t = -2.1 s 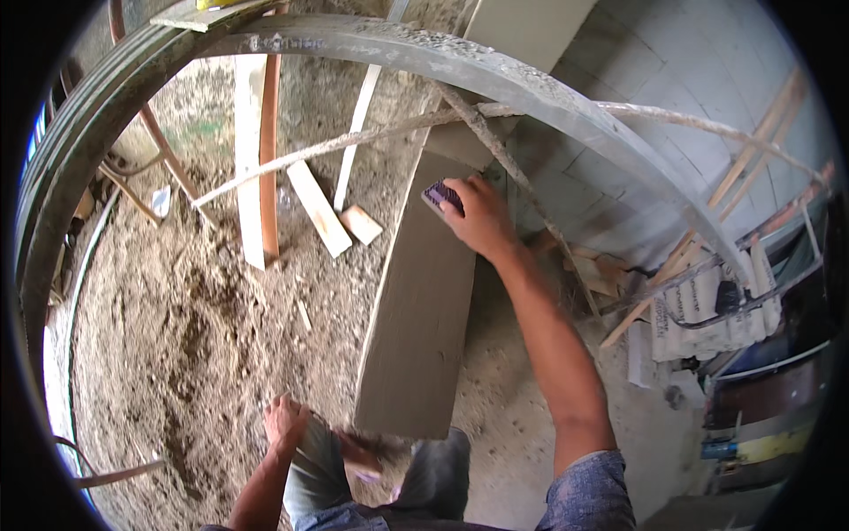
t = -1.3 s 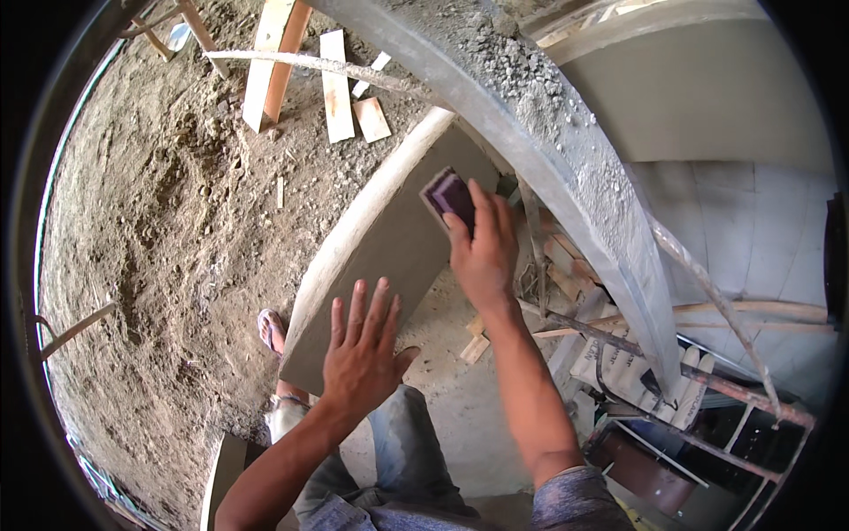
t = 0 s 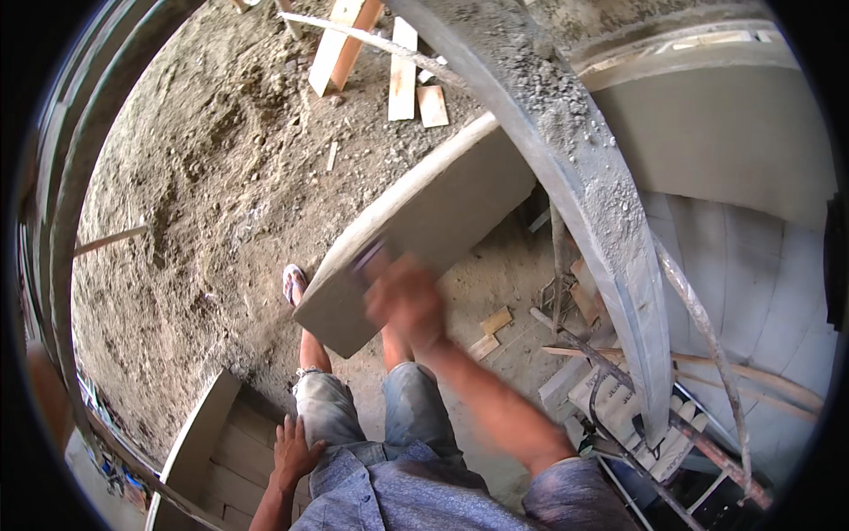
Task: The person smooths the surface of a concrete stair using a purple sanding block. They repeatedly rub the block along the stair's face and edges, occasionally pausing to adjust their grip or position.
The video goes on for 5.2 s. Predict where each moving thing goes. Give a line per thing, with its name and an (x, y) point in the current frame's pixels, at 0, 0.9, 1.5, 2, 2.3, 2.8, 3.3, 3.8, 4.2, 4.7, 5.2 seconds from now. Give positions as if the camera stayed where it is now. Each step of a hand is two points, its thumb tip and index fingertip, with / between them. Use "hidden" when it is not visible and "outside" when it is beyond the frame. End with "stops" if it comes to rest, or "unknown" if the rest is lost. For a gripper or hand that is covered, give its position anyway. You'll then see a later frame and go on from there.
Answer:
purple sanding block: (373, 264) (314, 313) (339, 321) (419, 259) (279, 428) (265, 456) (261, 425) (292, 445) (392, 488) (409, 491) (420, 493)
left hand: (323, 440)/(302, 417) (329, 461)/(333, 456) (334, 466)/(334, 459) (331, 463)/(328, 457) (276, 447)/(281, 439) (288, 478)/(300, 474) (253, 372)/(226, 363) (257, 435)/(260, 398) (372, 493)/(355, 484) (424, 494)/(424, 491) (413, 488)/(412, 488)
right hand: (379, 284)/(380, 257) (336, 321)/(326, 310) (360, 326)/(356, 315) (416, 267)/(422, 252) (276, 433)/(263, 408) (270, 450)/(257, 438) (270, 428)/(271, 429) (295, 476)/(292, 461) (398, 487)/(392, 476) (528, 417)/(535, 403) (567, 419)/(571, 408)

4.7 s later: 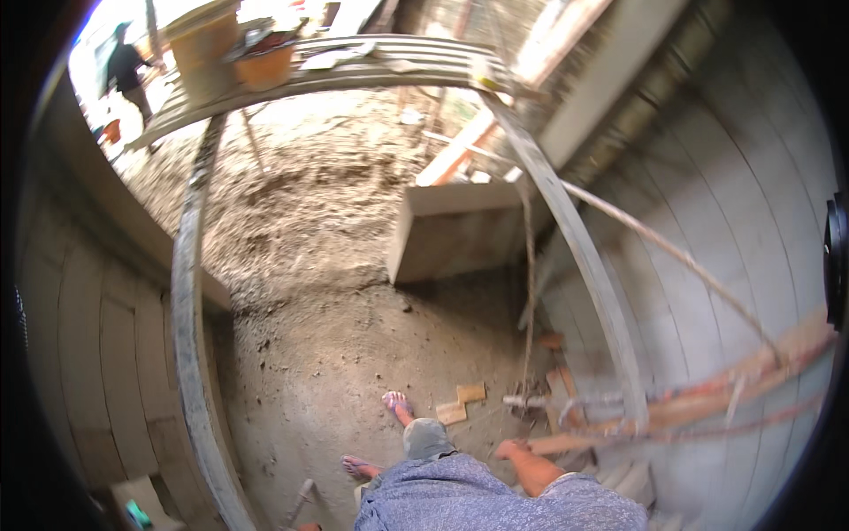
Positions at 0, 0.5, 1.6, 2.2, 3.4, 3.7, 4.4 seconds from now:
purple sanding block: (323, 481) (318, 530) hidden hidden (403, 133) (289, 20) hidden
left hand: (327, 523)/(327, 523) (314, 515)/(310, 520) (284, 518)/(281, 520) (274, 505)/(267, 502) (318, 240)/(320, 270) (311, 162)/(323, 202) (319, 188)/(315, 214)
right hand: (498, 452)/(506, 445) (545, 440)/(550, 431) (542, 452)/(545, 449) (529, 458)/(536, 453) (422, 127)/(400, 129) (296, 12)/(294, 19) (264, 74)/(269, 79)

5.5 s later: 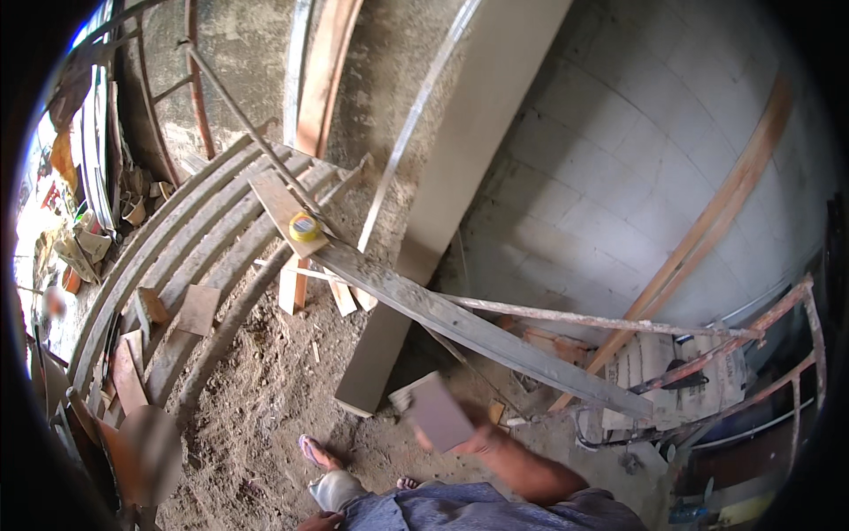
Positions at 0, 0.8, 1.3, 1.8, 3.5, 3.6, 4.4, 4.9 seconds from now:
purple sanding block: (432, 412) (464, 286) (429, 300) (417, 299) (408, 293) (399, 290) (420, 299) (407, 291)
left hand: (335, 513)/(333, 510) (420, 461)/(404, 459) (443, 470)/(436, 468) (445, 473)/(439, 471) unknown
right hand: (461, 421)/(423, 407) (469, 293)/(462, 275) (437, 310)/(431, 295) (423, 310)/(418, 294) (413, 304)/(411, 290) (403, 304)/(401, 289) (426, 309)/(423, 293) (413, 300)/(411, 285)

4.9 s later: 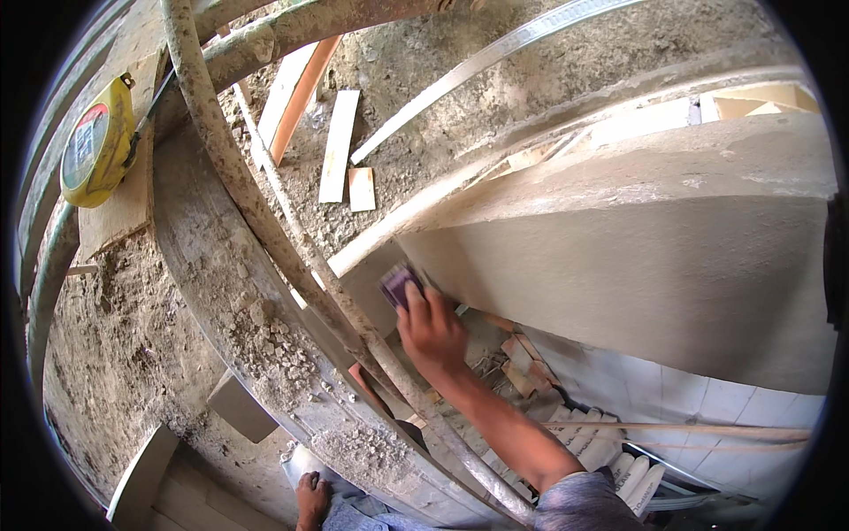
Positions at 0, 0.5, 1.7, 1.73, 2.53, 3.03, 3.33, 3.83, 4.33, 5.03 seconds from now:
purple sanding block: (401, 285) (386, 256) (402, 304) (408, 294) (413, 301) (393, 266) (376, 317) (378, 310) (399, 300) (387, 262)
right hand: (401, 306)/(412, 282) (390, 281)/(400, 259) (406, 332)/(412, 310) (411, 320)/(418, 298) (418, 325)/(424, 303) (393, 288)/(405, 259) (387, 335)/(382, 305) (387, 332)/(386, 303) (400, 322)/(404, 296) (391, 285)/(401, 257)

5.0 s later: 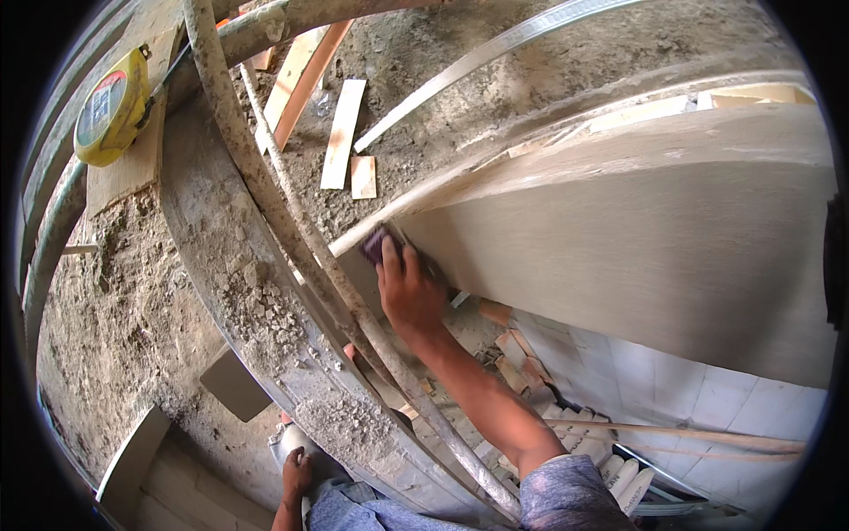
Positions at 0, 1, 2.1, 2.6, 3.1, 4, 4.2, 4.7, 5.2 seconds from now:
purple sanding block: (381, 246) (401, 269) (361, 290) (379, 275) (396, 260) (394, 256) (413, 315) (394, 305) (428, 351)
right hand: (385, 269)/(395, 240) (398, 289)/(414, 257) (371, 308)/(369, 276) (373, 311)/(361, 284) (398, 283)/(404, 255) (394, 277)/(404, 247) (413, 328)/(424, 299) (403, 322)/(412, 291) (436, 369)/(438, 341)

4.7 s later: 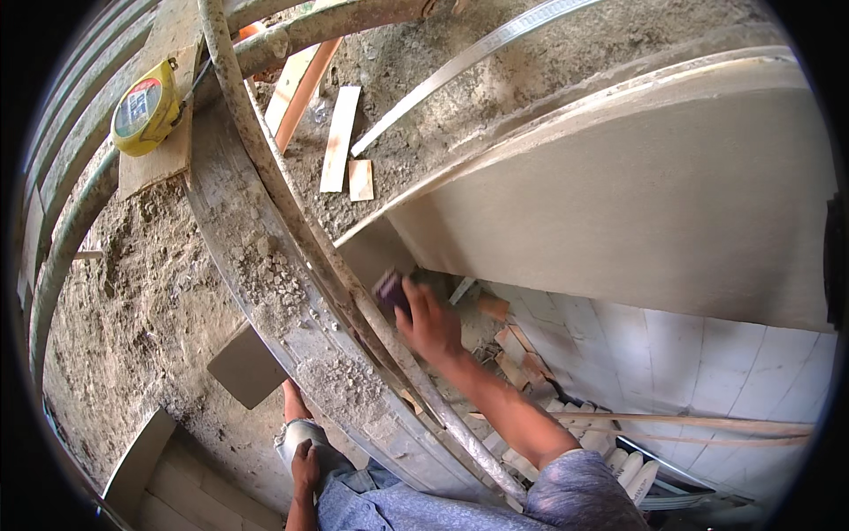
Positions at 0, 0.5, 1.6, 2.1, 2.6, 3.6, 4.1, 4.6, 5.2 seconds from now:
purple sanding block: (391, 293) (424, 338) (332, 312) (387, 238) (304, 289) (329, 279) (180, 432) (122, 469) (133, 403)
left hand: (312, 448)/(309, 441) (308, 457)/(308, 447) (238, 430)/(222, 405) (240, 433)/(227, 416) (239, 427)/(226, 410) (221, 402)/(223, 391) (179, 491)/(189, 446) (120, 473)/(127, 457) (126, 427)/(134, 434)
right hand: (400, 310)/(408, 279) (432, 355)/(434, 328) (329, 327)/(354, 313) (376, 248)/(394, 247) (298, 293)/(321, 286) (321, 284)/(349, 280) (196, 452)/(184, 407) (121, 489)/(108, 446) (129, 409)/(147, 392)

